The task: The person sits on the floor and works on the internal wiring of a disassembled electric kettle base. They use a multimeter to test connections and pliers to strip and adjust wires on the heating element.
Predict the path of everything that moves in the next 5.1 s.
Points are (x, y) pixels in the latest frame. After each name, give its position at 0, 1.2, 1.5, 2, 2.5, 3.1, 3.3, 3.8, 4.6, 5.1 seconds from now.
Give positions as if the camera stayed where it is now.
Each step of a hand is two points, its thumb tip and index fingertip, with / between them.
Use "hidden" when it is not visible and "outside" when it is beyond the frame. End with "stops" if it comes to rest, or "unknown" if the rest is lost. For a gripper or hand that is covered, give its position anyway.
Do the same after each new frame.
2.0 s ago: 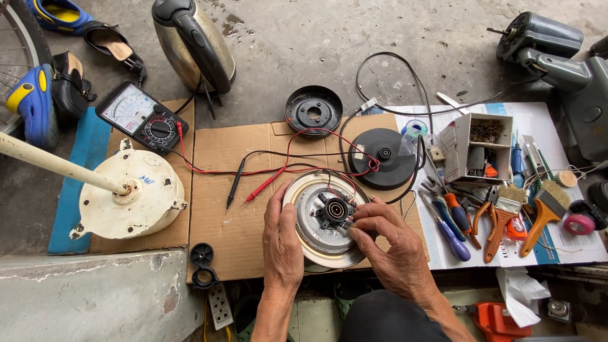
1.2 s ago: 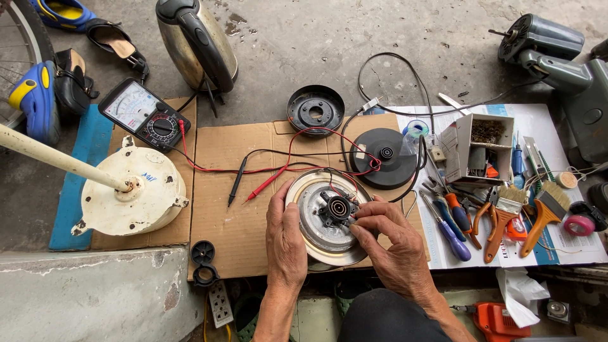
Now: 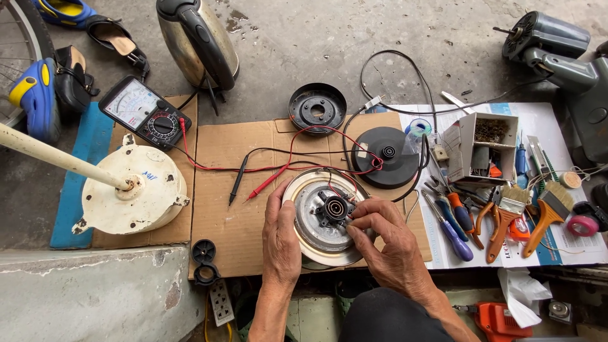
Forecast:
disassembled steel kettle with exposed wiring: (329, 217) (321, 208) (322, 220) (322, 243) (323, 236) (329, 228) stops
left hand: (285, 203)/(291, 181) (285, 200)/(282, 174) (277, 220)/(280, 191) (278, 229)/(284, 205) (281, 210)/(289, 191) (291, 195)/(303, 183) (290, 196)/(302, 184) (294, 191)/(307, 181) stops
right hand: (351, 229)/(352, 231) (371, 205)/(359, 207) (377, 221)/(367, 222) (367, 239)/(365, 225) (350, 227)/(344, 225) (353, 223)/(355, 221) stops

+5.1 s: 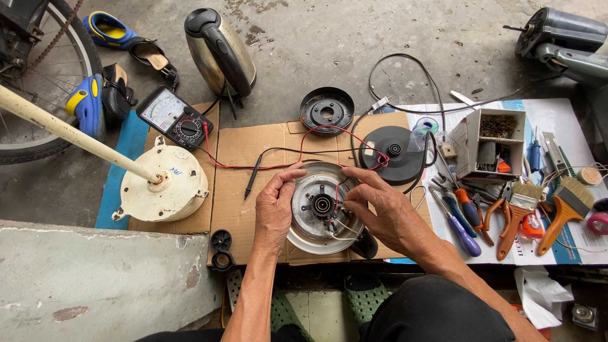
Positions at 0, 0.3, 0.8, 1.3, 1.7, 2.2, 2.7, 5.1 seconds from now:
disassembled steel kettle with exposed wiring: (323, 207) (322, 207) (322, 207) (322, 209) (325, 207) (325, 206) (327, 207) (319, 194)
orange-handled long-nose pliers: (500, 202) (500, 202) (500, 202) (500, 202) (500, 202) (500, 202) (500, 202) outside
right hand: (347, 204)/(348, 205) (345, 203)/(347, 205) (342, 201)/(344, 202) (343, 204)/(346, 204) (349, 204)/(352, 203) (351, 202)/(354, 202) (435, 212)/(429, 216) outside

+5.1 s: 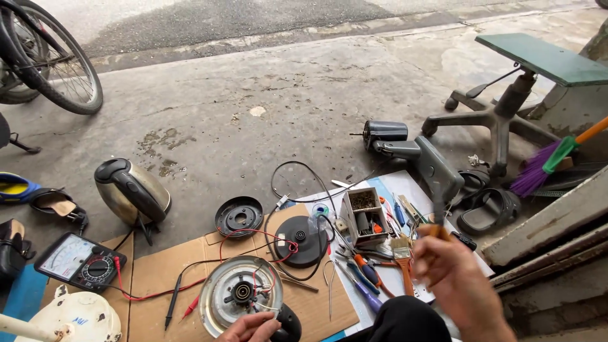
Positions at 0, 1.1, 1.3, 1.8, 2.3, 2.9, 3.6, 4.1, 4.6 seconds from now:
orange-handled long-nose pliers: (437, 225) (290, 297) (313, 287) (269, 304) (286, 296) outside outside stops
right hand: (422, 244)/(417, 235) (283, 305)/(283, 319) (301, 294)/(296, 299) (262, 325)/(267, 301) (276, 322)/(278, 298) outside outside outside outside

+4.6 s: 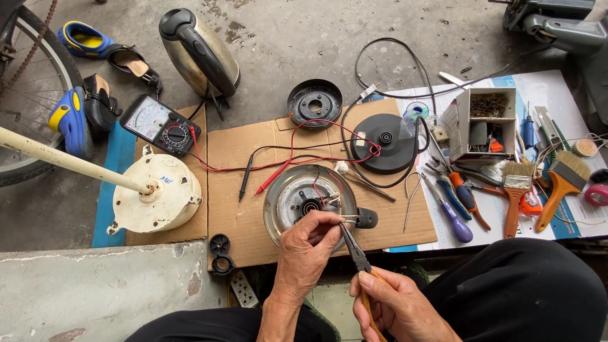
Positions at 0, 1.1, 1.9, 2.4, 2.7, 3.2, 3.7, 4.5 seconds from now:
right hand: (360, 274)/(354, 295) (354, 275)/(357, 300) (356, 273)/(345, 292) (360, 276)/(348, 294) (364, 275)/(355, 296) (364, 273)/(367, 301) (355, 272)/(355, 299) (349, 268)/(348, 296)

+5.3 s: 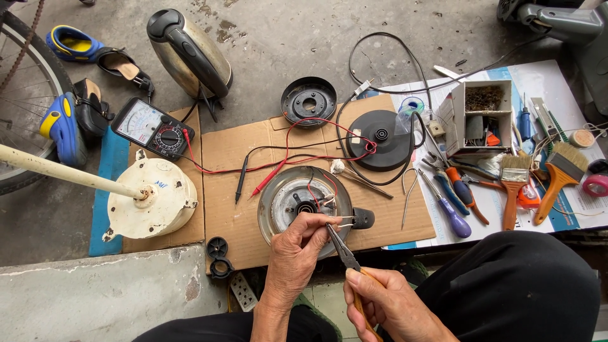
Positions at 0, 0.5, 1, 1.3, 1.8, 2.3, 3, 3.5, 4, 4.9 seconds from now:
disassembled steel kettle with exposed wiring: (304, 210) (304, 210) (304, 210) (304, 210) (304, 210) (304, 210) (304, 210) (304, 210) (304, 210) (309, 195)
orange-handled long-nose pliers: (353, 270) (353, 270) (351, 270) (351, 269) (351, 268) (352, 269) (428, 217) (395, 173) stops
left hand: (331, 228)/(336, 222) (332, 227)/(337, 221) (332, 226)/(335, 221) (331, 226)/(334, 220) (332, 226)/(334, 221) (333, 227)/(335, 222) (335, 225)/(333, 222) (333, 226)/(329, 225) (263, 194)/(254, 178) (258, 191)/(260, 170)
right hand: (345, 272)/(353, 305) (343, 273)/(355, 311) (341, 275)/(348, 306) (341, 273)/(349, 300) (340, 271)/(351, 306) (340, 271)/(351, 310) (414, 226)/(420, 255) (329, 226)/(329, 213) (324, 202)/(322, 192) (324, 214)/(321, 207)

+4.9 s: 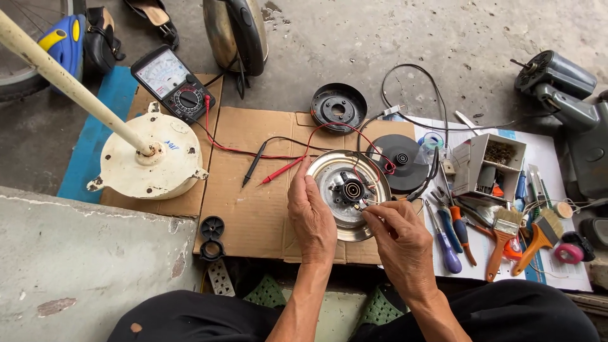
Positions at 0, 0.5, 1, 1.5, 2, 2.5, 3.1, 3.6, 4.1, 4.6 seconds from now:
right hand: (365, 218)/(364, 211) (362, 217)/(361, 210) (361, 216)/(361, 209) (362, 216)/(361, 209) (363, 215)/(363, 214) (362, 213)/(365, 213) (360, 212)/(364, 210) (360, 218)/(362, 214) (367, 221)/(368, 220) (391, 216)/(389, 208)

